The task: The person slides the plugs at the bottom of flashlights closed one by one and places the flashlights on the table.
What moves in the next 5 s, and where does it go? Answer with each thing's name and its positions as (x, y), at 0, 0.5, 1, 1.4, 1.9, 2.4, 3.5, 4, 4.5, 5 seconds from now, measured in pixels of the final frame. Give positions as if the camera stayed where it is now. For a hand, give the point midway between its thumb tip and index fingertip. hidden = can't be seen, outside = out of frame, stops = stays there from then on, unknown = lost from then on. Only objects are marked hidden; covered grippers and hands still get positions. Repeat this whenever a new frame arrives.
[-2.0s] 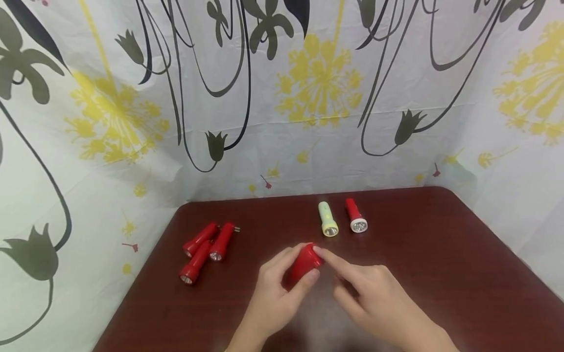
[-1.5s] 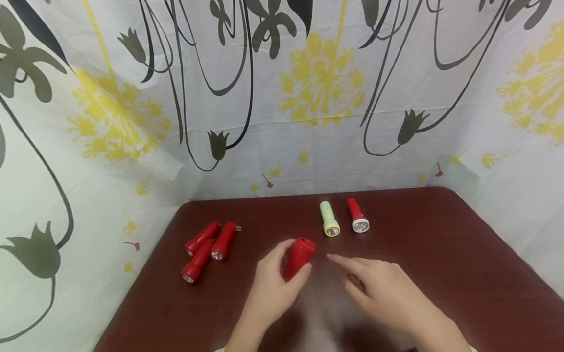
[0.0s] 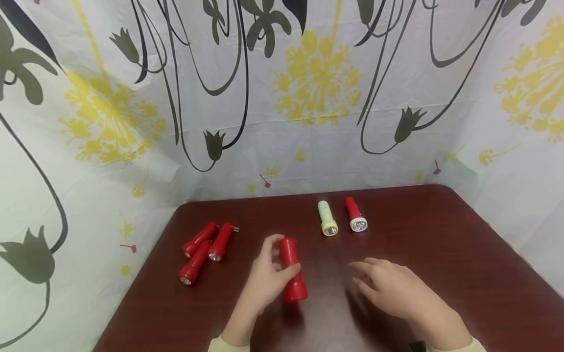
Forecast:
red flashlight: (293, 269) (300, 226) (305, 214) (304, 218) (304, 219) stops
left hand: (298, 252) (305, 210) (312, 201) (312, 207) (311, 209) (305, 204) (296, 253) (300, 260) (299, 262) (285, 254)
right hand: (355, 276) (353, 277) (353, 280) (349, 282) (350, 283) (354, 280) (350, 259) (351, 260) (347, 264) (341, 264)

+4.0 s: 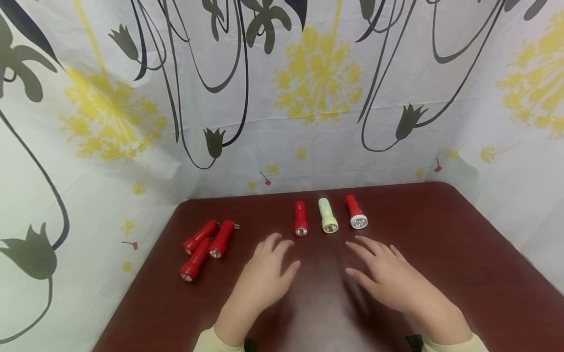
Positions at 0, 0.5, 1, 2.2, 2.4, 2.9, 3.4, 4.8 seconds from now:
red flashlight: (222, 239) (222, 239) (222, 239) (226, 240) (228, 256) (236, 271) (254, 264) (296, 260)
left hand: (301, 257) (299, 259) (286, 252) (236, 246) (235, 247) (247, 258) (265, 251) (316, 255)
right hand: (351, 257) (348, 261) (341, 261) (330, 278) (331, 279) (331, 280) (334, 275) (341, 269)

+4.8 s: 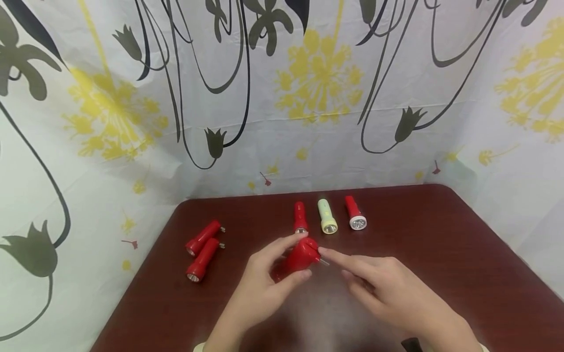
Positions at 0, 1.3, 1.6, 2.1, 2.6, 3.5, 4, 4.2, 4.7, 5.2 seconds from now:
red flashlight: (296, 259) (297, 261) (301, 265) (301, 267) (300, 276) (278, 285) (279, 281) (277, 270) (274, 227) (282, 220)
left hand: (316, 254) (315, 256) (319, 258) (320, 260) (319, 261) (291, 256) (288, 260) (284, 251) (280, 214) (288, 216)

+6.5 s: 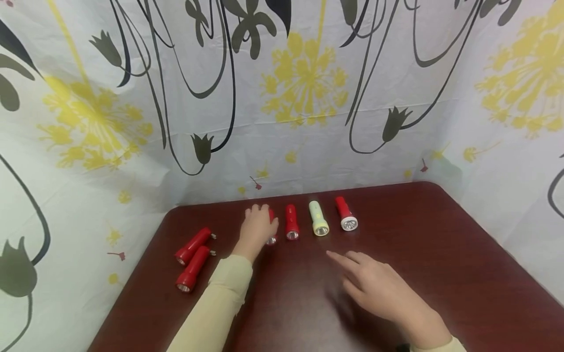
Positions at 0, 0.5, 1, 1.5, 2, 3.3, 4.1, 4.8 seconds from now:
red flashlight: (193, 269) (193, 269) (193, 269) (193, 269) (193, 269) (205, 270) (223, 253) (274, 274)
left hand: (277, 215) (281, 239) (268, 265) (263, 269) (229, 259) (214, 275) (232, 249) (287, 257)
right hand: (341, 266) (345, 259) (337, 267) (337, 269) (334, 272) (324, 284) (333, 272) (331, 271)

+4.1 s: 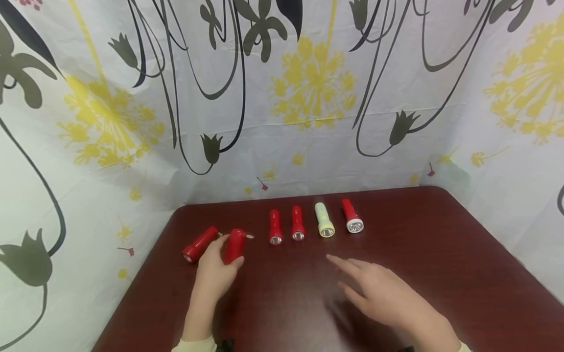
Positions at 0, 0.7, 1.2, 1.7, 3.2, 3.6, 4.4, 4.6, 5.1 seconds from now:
red flashlight: (233, 249) (284, 268) (296, 271) (298, 273) (265, 274) (262, 277) (254, 250) (253, 235) (257, 225)
left hand: (239, 247) (295, 256) (310, 266) (313, 268) (276, 256) (271, 258) (262, 234) (259, 222) (263, 218)
right hand: (339, 272) (338, 270) (339, 277) (346, 282) (353, 264) (353, 270) (351, 273) stops

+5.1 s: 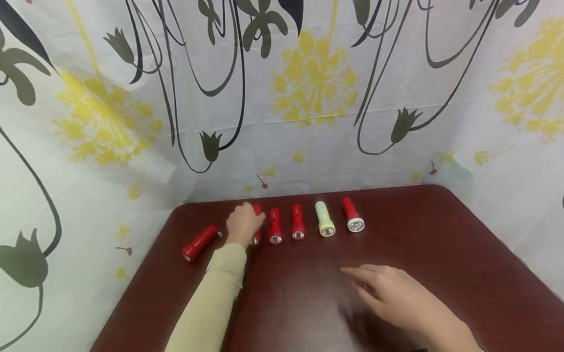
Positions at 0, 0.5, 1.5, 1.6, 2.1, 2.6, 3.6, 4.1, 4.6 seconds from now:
left hand: (262, 217) (265, 223) (260, 222) (260, 225) (265, 235) (265, 234) (269, 253) (236, 247) (204, 236)
right hand: (352, 278) (352, 281) (357, 273) (357, 273) (355, 274) (355, 276) (358, 269) (343, 278) (340, 284)

